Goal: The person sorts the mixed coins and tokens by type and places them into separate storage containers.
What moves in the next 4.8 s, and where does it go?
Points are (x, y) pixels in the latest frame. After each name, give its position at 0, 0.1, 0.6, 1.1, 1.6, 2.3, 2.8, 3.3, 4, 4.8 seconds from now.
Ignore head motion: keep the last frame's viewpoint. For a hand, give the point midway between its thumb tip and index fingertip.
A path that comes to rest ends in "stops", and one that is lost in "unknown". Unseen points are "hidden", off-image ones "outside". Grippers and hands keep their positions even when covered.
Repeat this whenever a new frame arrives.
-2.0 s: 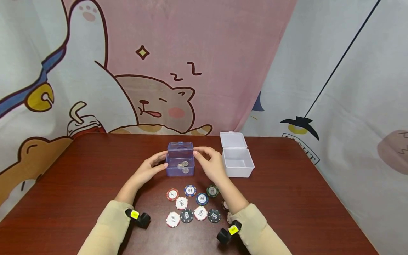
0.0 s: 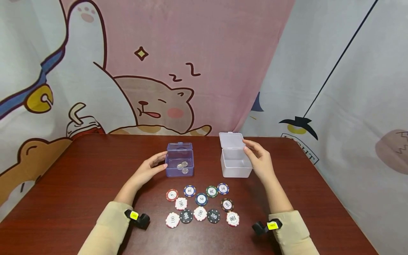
right hand: (249, 145) (252, 145) (259, 152) (259, 156) (257, 158) stops

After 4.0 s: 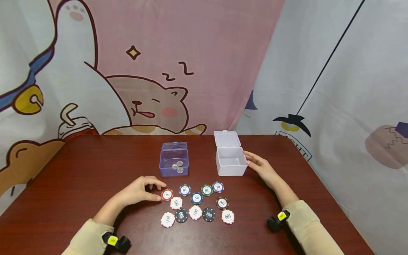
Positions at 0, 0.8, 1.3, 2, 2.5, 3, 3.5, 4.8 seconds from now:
red poker chip: (167, 195) (167, 195) (166, 196) (168, 193) (176, 191) (184, 190) (194, 183) (216, 159)
left hand: (168, 194) (172, 198) (172, 199) (173, 198) (181, 194) (189, 193) (200, 186) (222, 161)

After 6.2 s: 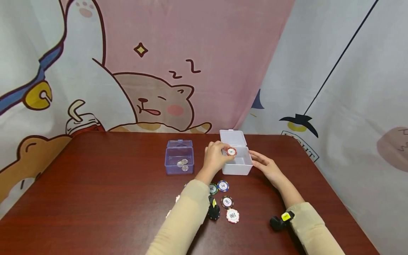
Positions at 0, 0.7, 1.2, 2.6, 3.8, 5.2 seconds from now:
red poker chip: (231, 152) (239, 163) stops
left hand: (237, 152) (238, 153) (236, 156) (225, 184) (219, 192) (222, 186)

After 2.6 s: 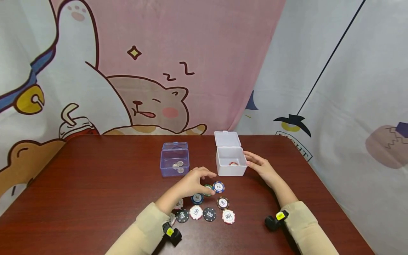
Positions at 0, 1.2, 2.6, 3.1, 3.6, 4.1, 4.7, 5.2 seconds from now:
green poker chip: (208, 188) (207, 190) (211, 185) (216, 178) (220, 166) (221, 156) (224, 153) (224, 154)
left hand: (220, 185) (214, 192) (217, 187) (223, 180) (226, 168) (228, 157) (231, 153) (231, 154)

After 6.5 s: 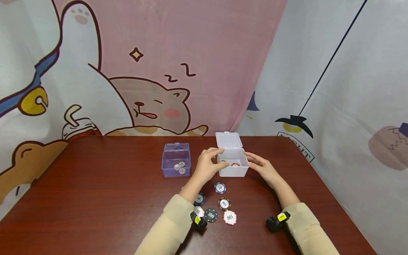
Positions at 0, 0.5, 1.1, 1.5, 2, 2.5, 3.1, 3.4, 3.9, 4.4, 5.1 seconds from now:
blue and white poker chip: (220, 188) (220, 188) (220, 188) (220, 188) (220, 188) (220, 189) (219, 189) (218, 187) (219, 181) (223, 171) (225, 159)
left hand: (231, 157) (231, 166) (229, 180) (228, 186) (228, 189) (227, 191) (227, 191) (225, 190) (227, 183) (231, 172) (232, 159)

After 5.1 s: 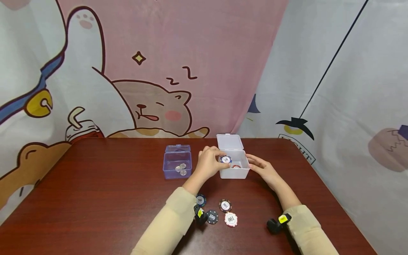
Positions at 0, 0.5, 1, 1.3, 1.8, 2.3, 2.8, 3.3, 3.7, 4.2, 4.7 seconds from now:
left hand: (233, 160) (231, 156) (235, 155) (235, 155) (234, 156) (232, 153) (229, 156) (225, 162) (219, 169) (211, 178) (203, 184)

